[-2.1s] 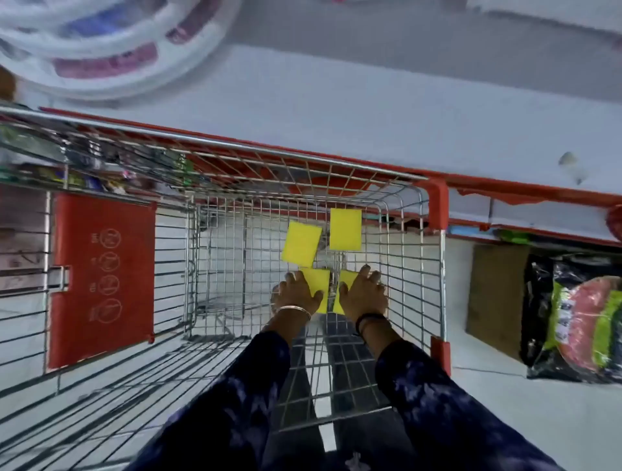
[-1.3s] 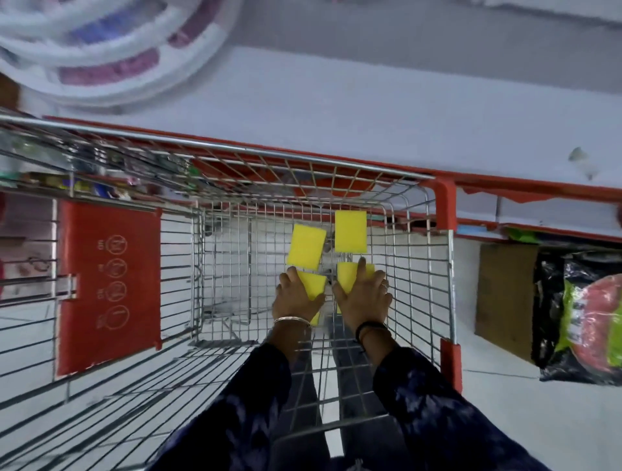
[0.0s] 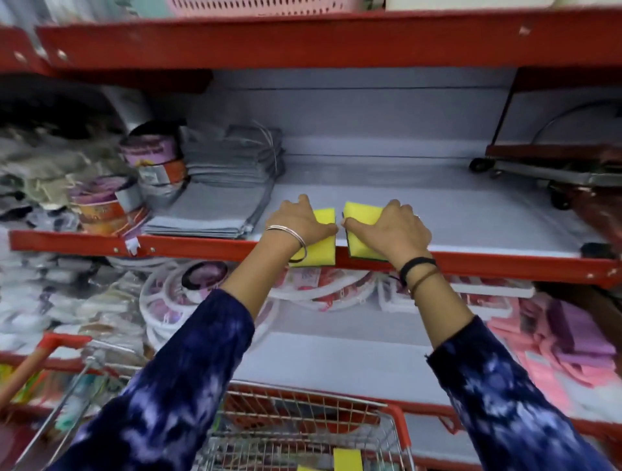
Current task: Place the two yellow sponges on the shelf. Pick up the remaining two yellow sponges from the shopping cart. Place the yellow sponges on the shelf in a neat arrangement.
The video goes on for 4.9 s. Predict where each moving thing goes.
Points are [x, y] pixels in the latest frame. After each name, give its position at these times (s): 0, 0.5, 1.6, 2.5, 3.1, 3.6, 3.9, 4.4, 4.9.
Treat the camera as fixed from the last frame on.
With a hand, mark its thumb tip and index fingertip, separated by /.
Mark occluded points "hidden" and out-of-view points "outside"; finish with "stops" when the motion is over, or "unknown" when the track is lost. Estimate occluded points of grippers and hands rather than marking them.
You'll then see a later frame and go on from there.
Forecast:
yellow sponge: [365, 231] [350, 229] stops
yellow sponge: [309, 468] [309, 468] [309, 468] outside outside [316, 434] [331, 370] [394, 237] [402, 228]
yellow sponge: [348, 460] [348, 460] [348, 460] [346, 470] [348, 466] [363, 419] [392, 360] [454, 238] [449, 227]
left hand: [339, 225]/[301, 201] [326, 218]/[300, 203] [325, 374]/[320, 361] outside outside/[308, 460] [334, 442]/[311, 399] [353, 369]/[322, 327] [422, 231]/[383, 204] [426, 219]/[391, 197]
right hand: [345, 215]/[388, 209] [331, 217]/[361, 213] [350, 380]/[359, 365] outside/[354, 451] outside/[352, 442] [341, 422]/[368, 387] [365, 356]/[390, 322] [426, 230]/[447, 210] [421, 217]/[446, 213]

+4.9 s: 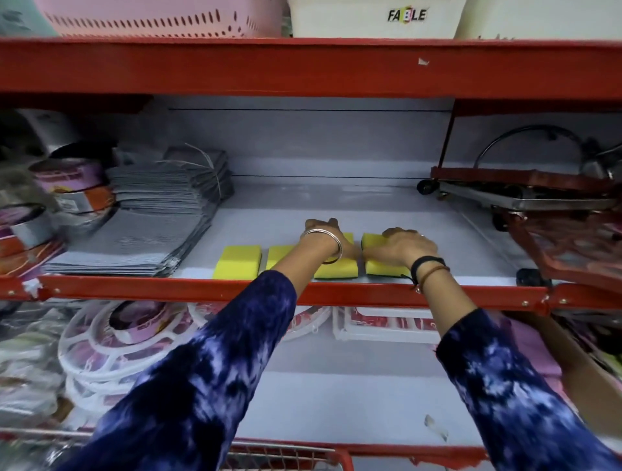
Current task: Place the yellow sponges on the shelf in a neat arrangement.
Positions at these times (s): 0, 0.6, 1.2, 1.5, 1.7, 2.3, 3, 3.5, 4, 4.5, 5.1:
yellow sponge: [237, 262] [237, 262] [237, 262] [237, 262] [237, 262] [239, 262] [254, 264] [251, 265] stops
yellow sponge: [283, 259] [283, 259] [283, 259] [283, 259] [283, 259] [287, 262] [298, 264] stops
yellow sponge: [385, 255] [382, 263] [381, 268] stops
left hand: [361, 248]/[328, 224] [345, 263]/[329, 243] [347, 275]/[340, 250] [346, 274]/[342, 251] [343, 262]/[338, 245] [231, 274]/[247, 246] [251, 274]/[267, 256] [246, 261]/[264, 262] [227, 87]/[240, 75] [278, 251]/[284, 236] [298, 272]/[300, 252]
right hand: [354, 245]/[384, 239] [372, 265]/[375, 246] [368, 277]/[371, 255] [376, 274]/[367, 259] [371, 263]/[365, 247] [290, 269]/[290, 253] [302, 270]/[300, 255] [310, 266]/[301, 255] [321, 81]/[320, 47] [315, 235]/[312, 214] [326, 268]/[328, 253]

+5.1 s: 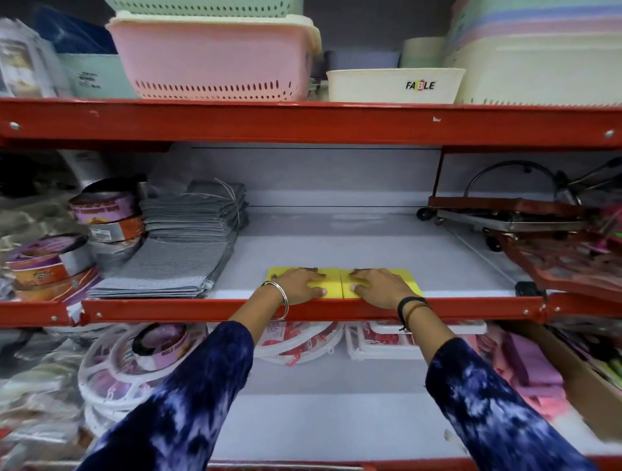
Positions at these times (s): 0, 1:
left hand: [325, 290]/[324, 273] [270, 290]/[286, 274]
right hand: [351, 286]/[350, 273] [331, 291]/[330, 274]

